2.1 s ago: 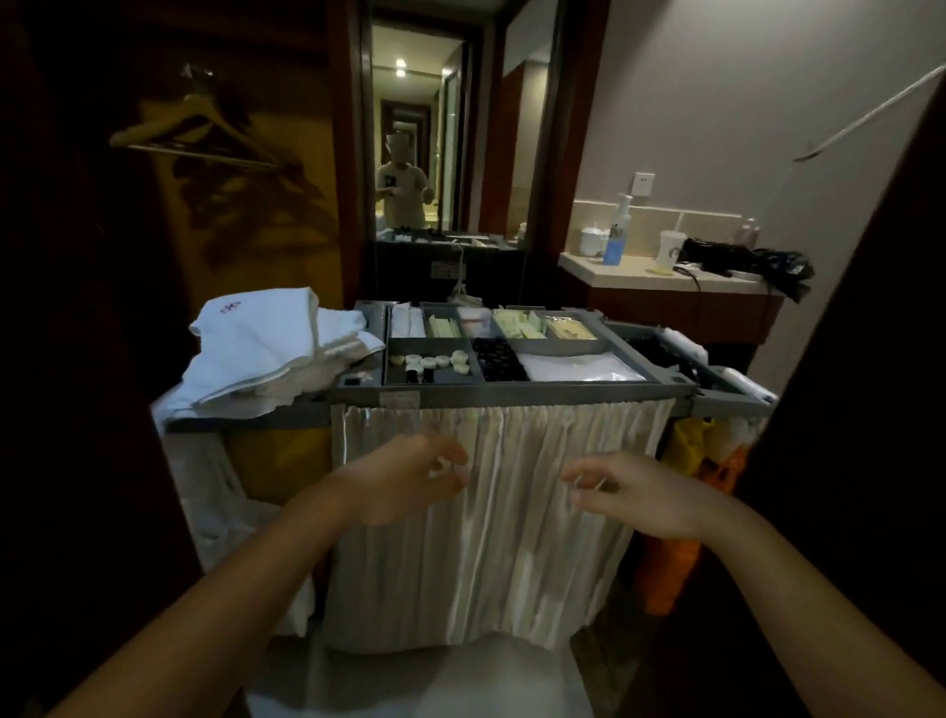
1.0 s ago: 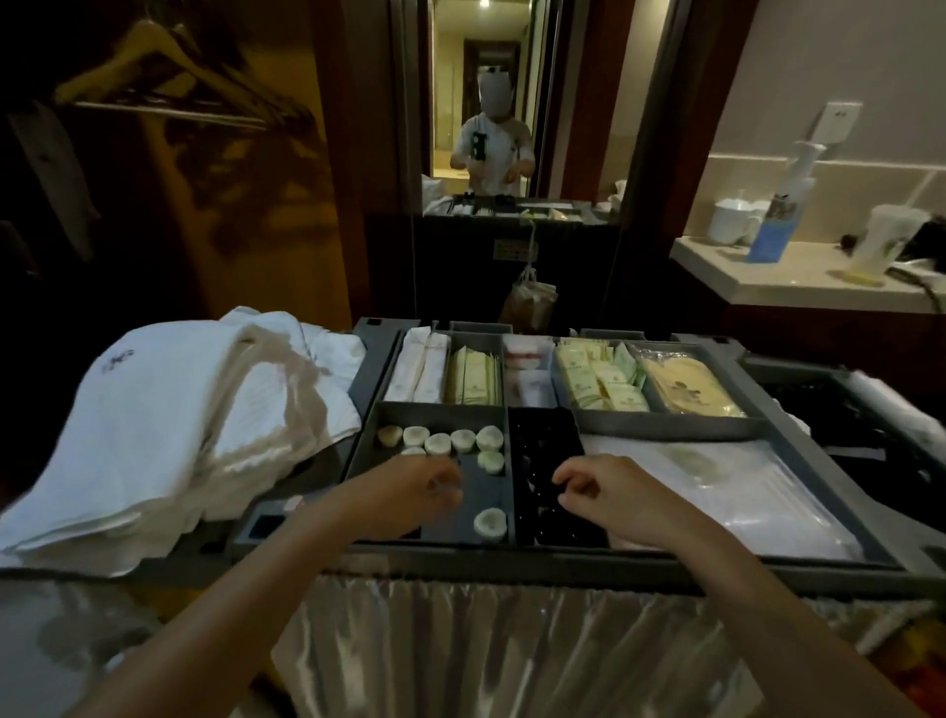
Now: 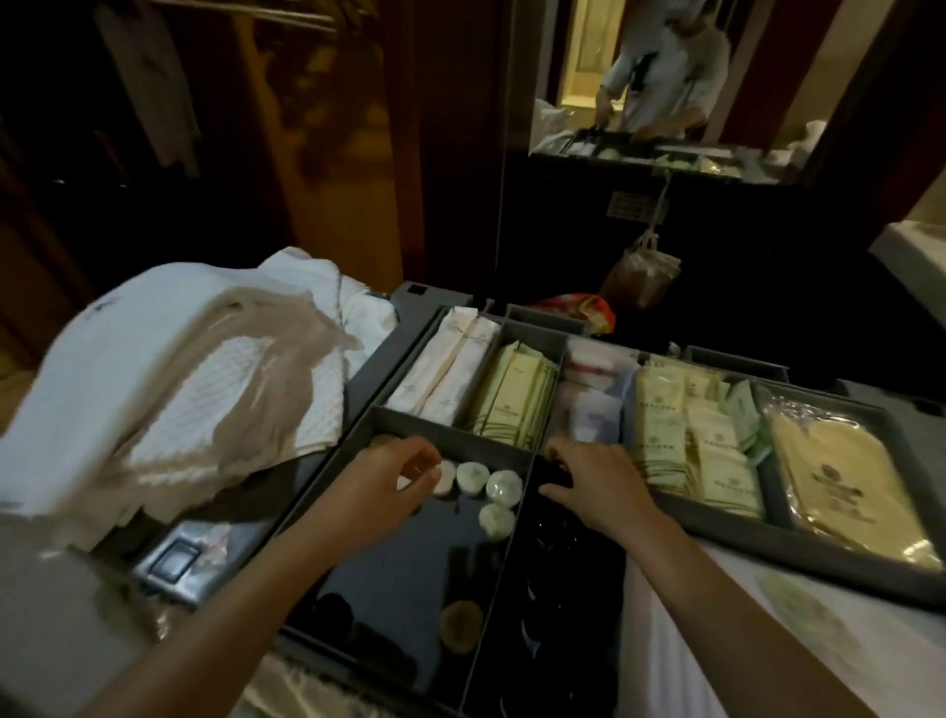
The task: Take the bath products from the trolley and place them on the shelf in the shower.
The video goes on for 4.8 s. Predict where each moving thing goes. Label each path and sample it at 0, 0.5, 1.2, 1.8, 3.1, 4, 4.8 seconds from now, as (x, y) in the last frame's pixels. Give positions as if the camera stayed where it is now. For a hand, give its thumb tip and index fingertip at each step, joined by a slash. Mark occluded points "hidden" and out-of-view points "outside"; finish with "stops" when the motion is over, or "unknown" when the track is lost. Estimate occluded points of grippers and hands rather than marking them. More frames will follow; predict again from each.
small dark bottle with grey label: (333, 617) (333, 617) (345, 599) (20, 708) hidden hidden hidden
small dark bottle with white label: hidden (540, 473) (495, 516) (171, 592) hidden hidden hidden
left hand: (439, 466)/(446, 459) (379, 529)/(382, 508) (360, 578)/(354, 546) outside/(10, 642) unknown
right hand: (531, 473)/(542, 449) (522, 463)/(542, 451) (479, 499)/(485, 487) (168, 544)/(118, 553) unknown

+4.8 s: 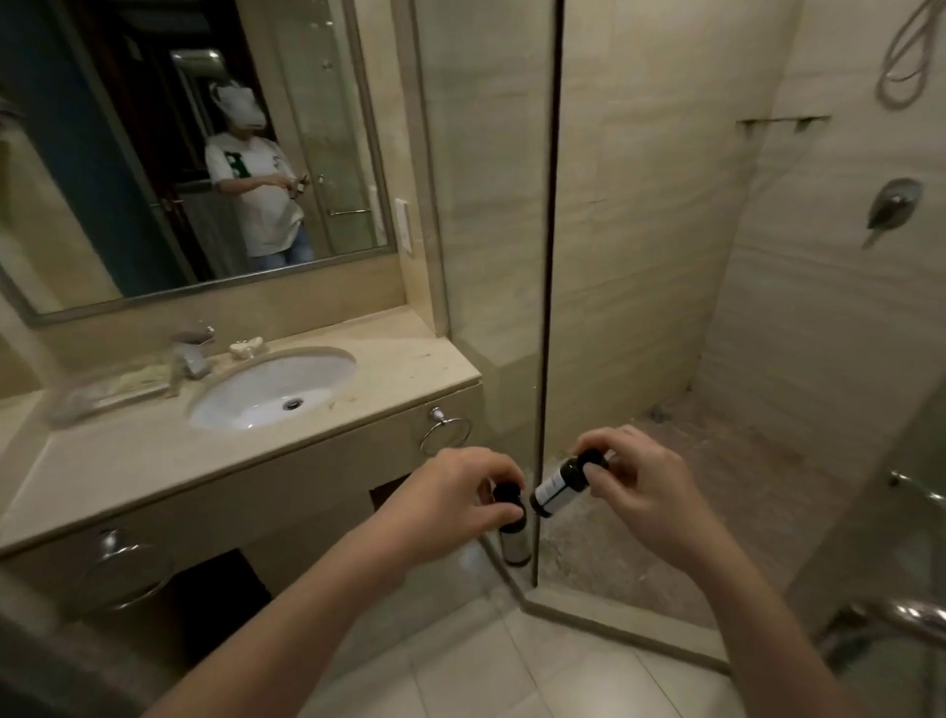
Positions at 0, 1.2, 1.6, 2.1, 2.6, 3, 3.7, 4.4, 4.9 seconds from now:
small dark bottle with grey label: (511, 527) (720, 289) (770, 215) (789, 157) (791, 98) (795, 84) (791, 93) (784, 103) (781, 103)
small dark bottle with white label: (565, 484) (782, 298) (833, 219) (843, 164) (842, 104) (828, 86) (809, 93) (801, 102) (796, 101)
left hand: (524, 506)/(528, 485) (730, 272)/(737, 266) (779, 201)/(787, 196) (797, 144)/(805, 140) (794, 88)/(805, 82) (796, 74)/(805, 70) (789, 85)/(796, 83) (791, 95)/(795, 90) (787, 94)/(789, 92)
right hand: (582, 467)/(568, 459) (792, 276)/(781, 270) (847, 196)/(834, 194) (852, 144)/(836, 145) (845, 87)/(838, 88) (829, 74)/(825, 75) (805, 85)/(801, 86) (795, 93)/(795, 92) (795, 92)/(792, 93)

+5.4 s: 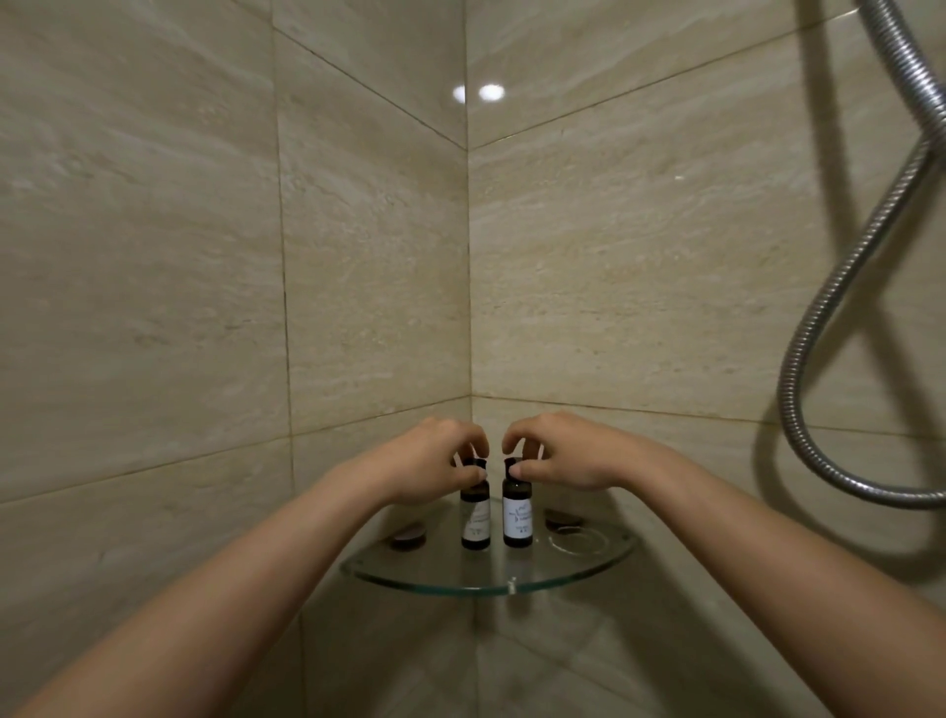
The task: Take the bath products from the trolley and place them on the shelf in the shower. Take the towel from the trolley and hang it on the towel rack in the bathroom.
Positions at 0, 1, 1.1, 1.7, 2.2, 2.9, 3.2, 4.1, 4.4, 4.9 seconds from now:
small dark bottle with grey label: (475, 509) (496, 521) (496, 521) hidden hidden hidden hidden hidden hidden hidden
small dark bottle with white label: (517, 506) (541, 522) (541, 522) hidden hidden hidden hidden hidden hidden hidden
left hand: (489, 468)/(494, 451) (171, 643)/(169, 618) outside unknown
right hand: (504, 465)/(497, 449) (214, 578)/(204, 591) outside unknown

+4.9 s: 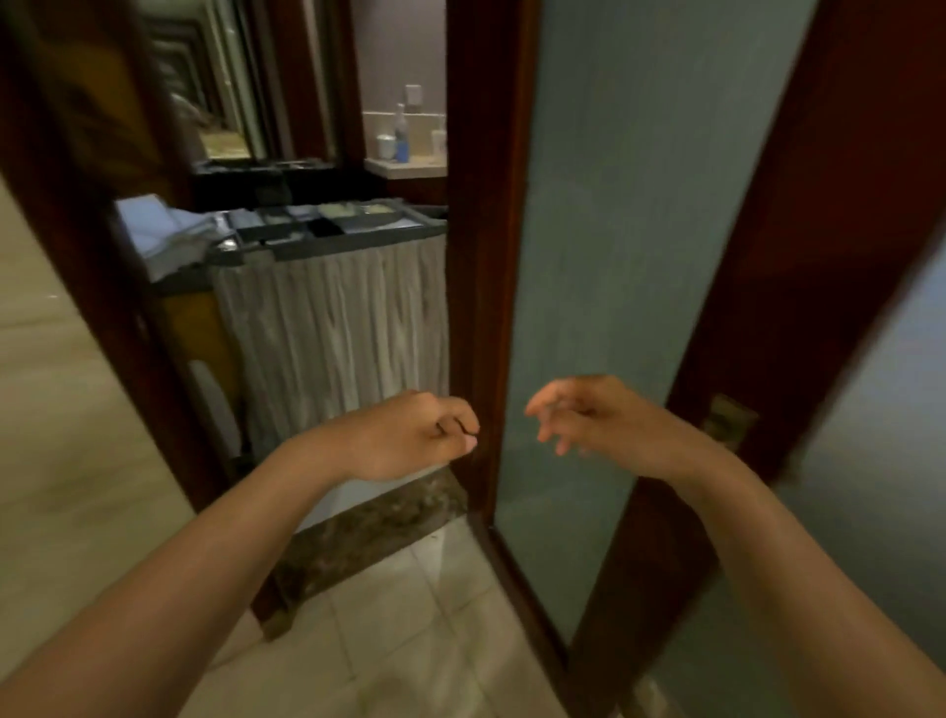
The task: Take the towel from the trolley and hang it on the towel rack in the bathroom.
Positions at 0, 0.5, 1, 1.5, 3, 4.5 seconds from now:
left hand: (479, 436)/(486, 434) (291, 310)/(292, 326) (276, 267)/(284, 268) (305, 237)/(311, 239) (186, 182)/(187, 184) (90, 204)/(80, 218)
right hand: (543, 414)/(527, 417) (363, 292)/(348, 296) (338, 257)/(331, 262) (335, 234)/(330, 235) (217, 191)/(214, 193) (108, 185)/(121, 195)

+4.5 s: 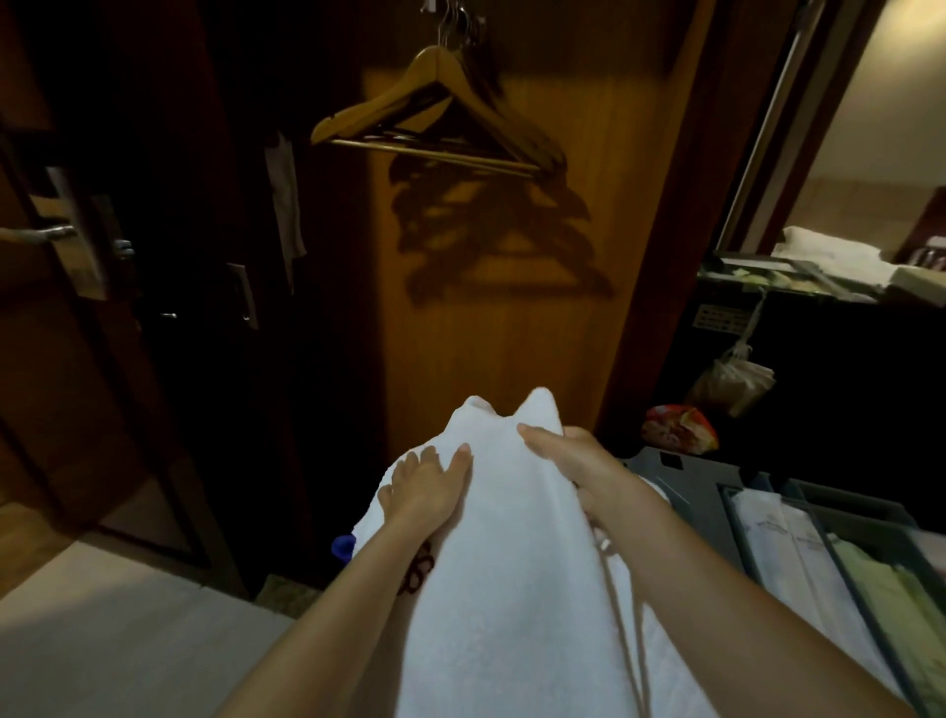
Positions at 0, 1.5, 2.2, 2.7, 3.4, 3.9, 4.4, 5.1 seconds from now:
white towel with red flower logo: (503, 570) (504, 506) (511, 487) (520, 505) (565, 519) outside hidden hidden
left hand: (460, 444)/(433, 449) (411, 355)/(427, 370) (410, 325)/(409, 286) (423, 319)/(414, 326) (368, 311)/(380, 287) unknown
right hand: (516, 424)/(530, 429) (591, 335)/(572, 337) (608, 356)/(597, 317) (630, 378)/(647, 383) (654, 320)/(650, 349) outside/(925, 182) unknown

